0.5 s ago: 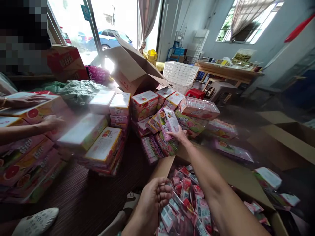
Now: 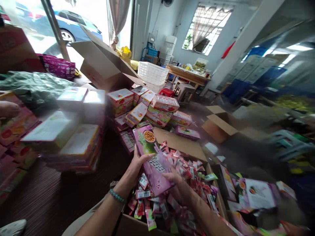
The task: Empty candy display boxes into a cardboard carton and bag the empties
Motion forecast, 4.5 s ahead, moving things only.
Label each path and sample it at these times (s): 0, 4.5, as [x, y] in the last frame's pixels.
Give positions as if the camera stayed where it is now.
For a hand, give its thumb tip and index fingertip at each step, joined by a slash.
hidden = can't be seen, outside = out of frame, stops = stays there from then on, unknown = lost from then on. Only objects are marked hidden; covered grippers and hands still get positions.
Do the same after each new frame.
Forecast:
purple candy display box: [153, 159] [192, 158]
right hand: [165, 174]/[158, 160] [236, 171]/[214, 159]

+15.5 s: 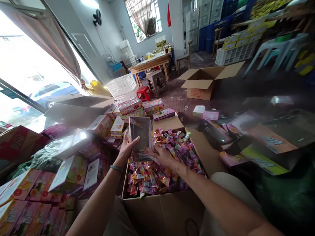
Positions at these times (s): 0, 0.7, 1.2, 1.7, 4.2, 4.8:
pink and yellow candy display box: [141, 138] [152, 158] [154, 148] [130, 140] [124, 157] [103, 159]
left hand: [138, 136]/[130, 128] [145, 148]/[148, 146] [146, 141]/[146, 135] [124, 139]/[124, 136] [113, 154]/[122, 150] [94, 159]/[96, 155]

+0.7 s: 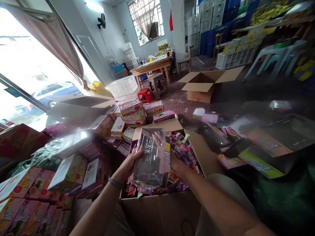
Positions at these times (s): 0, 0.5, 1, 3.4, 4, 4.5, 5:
pink and yellow candy display box: [151, 159] [152, 149] [129, 141] [123, 157] [103, 159] [102, 158] [98, 160]
pile of wrapped candies: [177, 161] [177, 161] [177, 161] [177, 161] [152, 166] [148, 165] [155, 164]
left hand: [143, 149]/[146, 147] [145, 142]/[145, 136] [124, 140]/[124, 136] [112, 154]/[121, 150] [94, 158]/[96, 155] [93, 158]/[96, 154] [90, 158]/[94, 155]

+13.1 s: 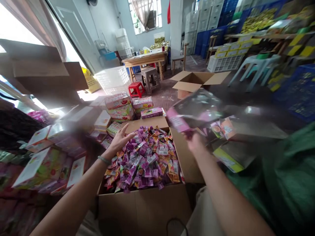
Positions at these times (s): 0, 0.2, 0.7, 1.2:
purple candy display box: [194, 113] [196, 134] [193, 134] [193, 134]
left hand: [134, 132]/[127, 124] [138, 140]/[134, 127] [119, 152]/[119, 147] [133, 150]/[131, 141]
right hand: [189, 127]/[188, 128] [191, 132]/[190, 131] [131, 158]/[134, 151] [152, 148]/[154, 142]

